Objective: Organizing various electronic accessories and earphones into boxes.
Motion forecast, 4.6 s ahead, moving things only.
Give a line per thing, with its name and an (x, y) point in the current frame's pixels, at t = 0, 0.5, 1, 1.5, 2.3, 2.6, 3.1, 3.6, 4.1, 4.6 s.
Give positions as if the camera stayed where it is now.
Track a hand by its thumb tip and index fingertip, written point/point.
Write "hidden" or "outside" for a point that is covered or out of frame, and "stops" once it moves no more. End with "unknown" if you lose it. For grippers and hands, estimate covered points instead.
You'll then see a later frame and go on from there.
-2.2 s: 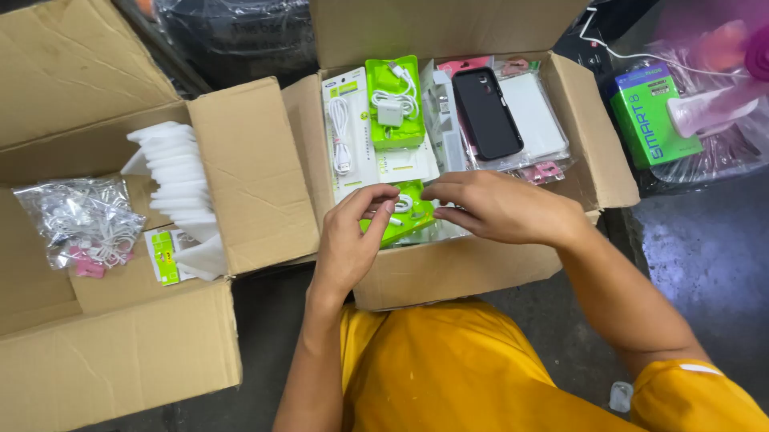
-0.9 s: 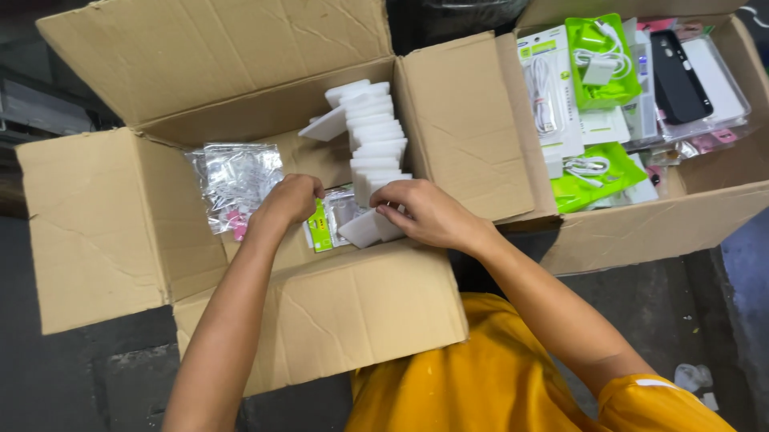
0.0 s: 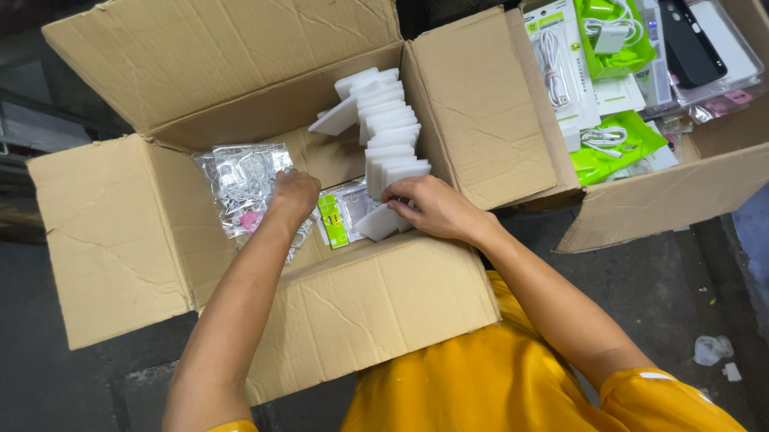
clear plastic bag with pink tab: (279, 218) (342, 203) (367, 185) (417, 186) (423, 184) (414, 184) (434, 187) (447, 180) (463, 197) (446, 190)
bundled white earphones: hidden (349, 197) (372, 176) (419, 165) (453, 174) (438, 180) (466, 197) (487, 185) (496, 189) (486, 188)
left hand: (307, 194)/(310, 192) (342, 175)/(335, 169) (342, 148)/(329, 143) (378, 184)/(363, 165) (333, 187)/(342, 188) (343, 187)/(356, 186) (368, 192)/(376, 191) (366, 185)/(362, 188) (437, 227)/(434, 200) (403, 217)/(404, 207)
right hand: (391, 207)/(386, 200) (393, 201)/(385, 195) (386, 203)/(390, 150) (428, 169)/(434, 155) (475, 171)/(484, 140) (458, 175)/(472, 134) (464, 219)/(452, 138) (487, 201)/(473, 142) (495, 204)/(467, 147) (509, 200)/(479, 146)

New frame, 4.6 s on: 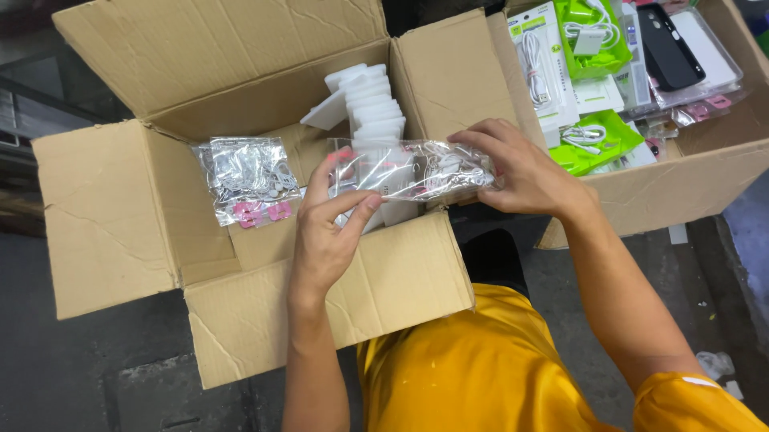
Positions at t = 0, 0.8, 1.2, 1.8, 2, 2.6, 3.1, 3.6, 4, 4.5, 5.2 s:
clear plastic bag with pink tab: (411, 170) (405, 179) (421, 176) (488, 148) (510, 156) (563, 145) (555, 140) (543, 131) (543, 137) (556, 114) (519, 75)
bundled white earphones: (452, 172) (445, 177) (459, 177) (518, 138) (530, 145) (570, 134) (561, 132) (547, 128) (537, 128) (468, 129) (489, 137)
left hand: (377, 200)/(379, 191) (372, 189)/(336, 150) (388, 186)/(372, 160) (421, 151)/(438, 137) (470, 167)/(479, 155) (549, 160)/(544, 149) (543, 156)/(531, 143) (528, 151)/(519, 140) (498, 146)/(487, 139) (422, 141)/(421, 140) (472, 145)/(458, 121)
right hand: (484, 191)/(454, 137) (479, 196)/(453, 153) (490, 197)/(469, 154) (555, 155)/(534, 111) (574, 143)/(562, 101) (604, 139)/(598, 101) (597, 138)/(594, 97) (585, 130)/(577, 93) (600, 121)/(579, 83) (625, 95)/(614, 66) (593, 131)/(584, 82)

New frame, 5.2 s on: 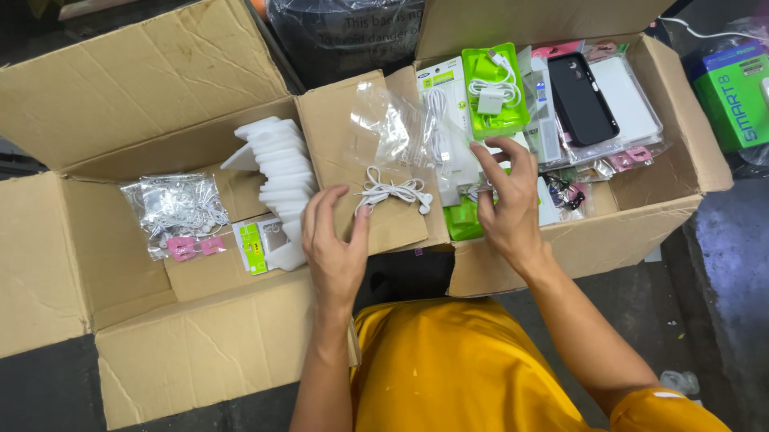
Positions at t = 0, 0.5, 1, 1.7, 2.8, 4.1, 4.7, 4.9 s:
clear plastic bag with pink tab: (415, 134) (379, 167) (409, 182) (533, 193) (528, 190) (556, 181) (552, 176) (555, 171)
left hand: (361, 208)/(343, 187) (385, 209)/(366, 175) (416, 187)/(390, 161) (483, 191)/(504, 184) (508, 187)/(500, 178) (554, 192)/(525, 156) (521, 195)/(492, 170) (519, 197)/(492, 176)
right hand: (492, 190)/(474, 146) (439, 216)/(418, 186) (463, 258)/(450, 247) (563, 145)/(532, 129) (555, 190)/(549, 177) (561, 192)/(557, 188) (568, 183)/(558, 180) (566, 189)/(564, 183)

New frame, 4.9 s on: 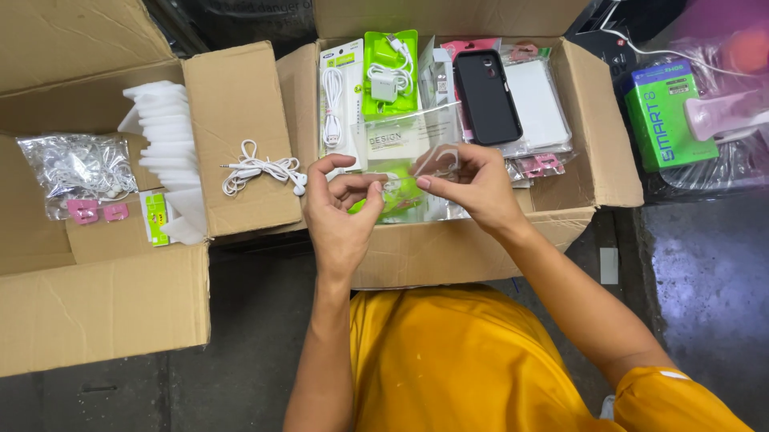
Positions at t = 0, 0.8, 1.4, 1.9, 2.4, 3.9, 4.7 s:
clear plastic bag with pink tab: (415, 162) (458, 130) (513, 167) (486, 190) (477, 186) (471, 195) (471, 192)
left hand: (378, 184)/(350, 160) (420, 177)/(399, 147) (415, 170)/(409, 148) (392, 178)/(391, 160) (392, 179)/(393, 165) (402, 191)/(405, 179) (402, 190)/(405, 179)
right hand: (423, 181)/(425, 175) (496, 128)/(487, 112) (527, 143)/(514, 141) (496, 171)/(486, 165) (489, 185)/(473, 161) (469, 202)/(448, 175) (466, 218)/(450, 199)

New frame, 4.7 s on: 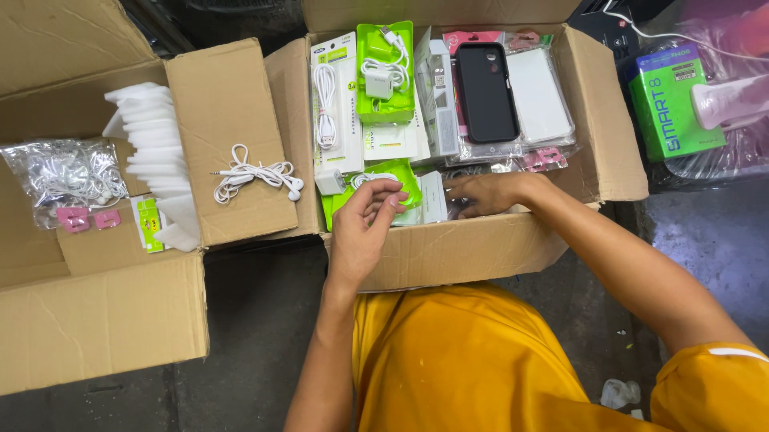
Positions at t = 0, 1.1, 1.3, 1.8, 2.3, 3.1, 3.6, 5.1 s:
bundled white earphones: (255, 175) (243, 186) (246, 182) (279, 175) (406, 154) (457, 177) hidden hidden
left hand: (395, 198)/(398, 186) (260, 195)/(264, 187) (263, 198)/(260, 195) (286, 185)/(279, 157) (417, 167)/(421, 164) (404, 175)/(408, 161) (401, 178)/(405, 164) (151, 201)/(156, 198)
right hand: (462, 220)/(446, 199) (277, 195)/(274, 170) (273, 195)/(273, 176) (278, 190)/(269, 141) (423, 184)/(413, 143) (478, 180)/(480, 182) (473, 195)/(448, 174) (166, 219)/(165, 214)

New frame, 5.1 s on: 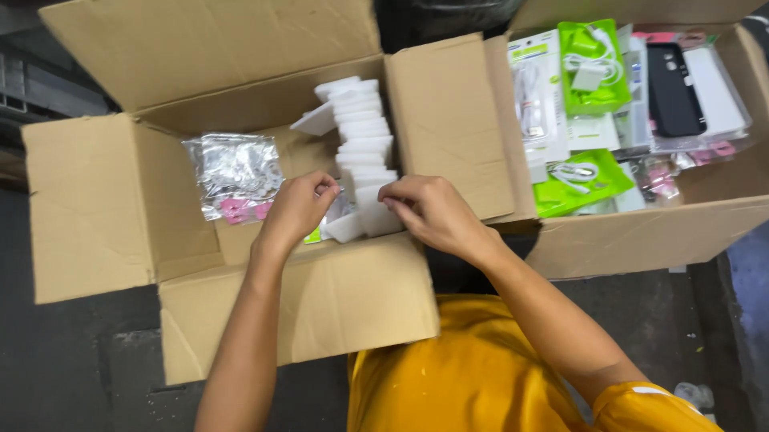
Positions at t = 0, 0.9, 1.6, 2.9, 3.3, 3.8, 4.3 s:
clear bag of white earphones with pink tab: (244, 178) (244, 178) (292, 164) (462, 139) (497, 131) (491, 136) (492, 138)
left hand: (335, 190)/(333, 187) (286, 189)/(291, 184) (316, 168)/(308, 157) (416, 160)/(404, 126) (417, 168)/(395, 143) (433, 179)/(426, 175) (422, 173)/(413, 171)
right hand: (390, 202)/(385, 198) (354, 217)/(353, 211) (355, 212)/(354, 206) (477, 140)/(472, 129) (517, 128)/(513, 115) (514, 138)/(509, 127) (516, 143)/(514, 135)

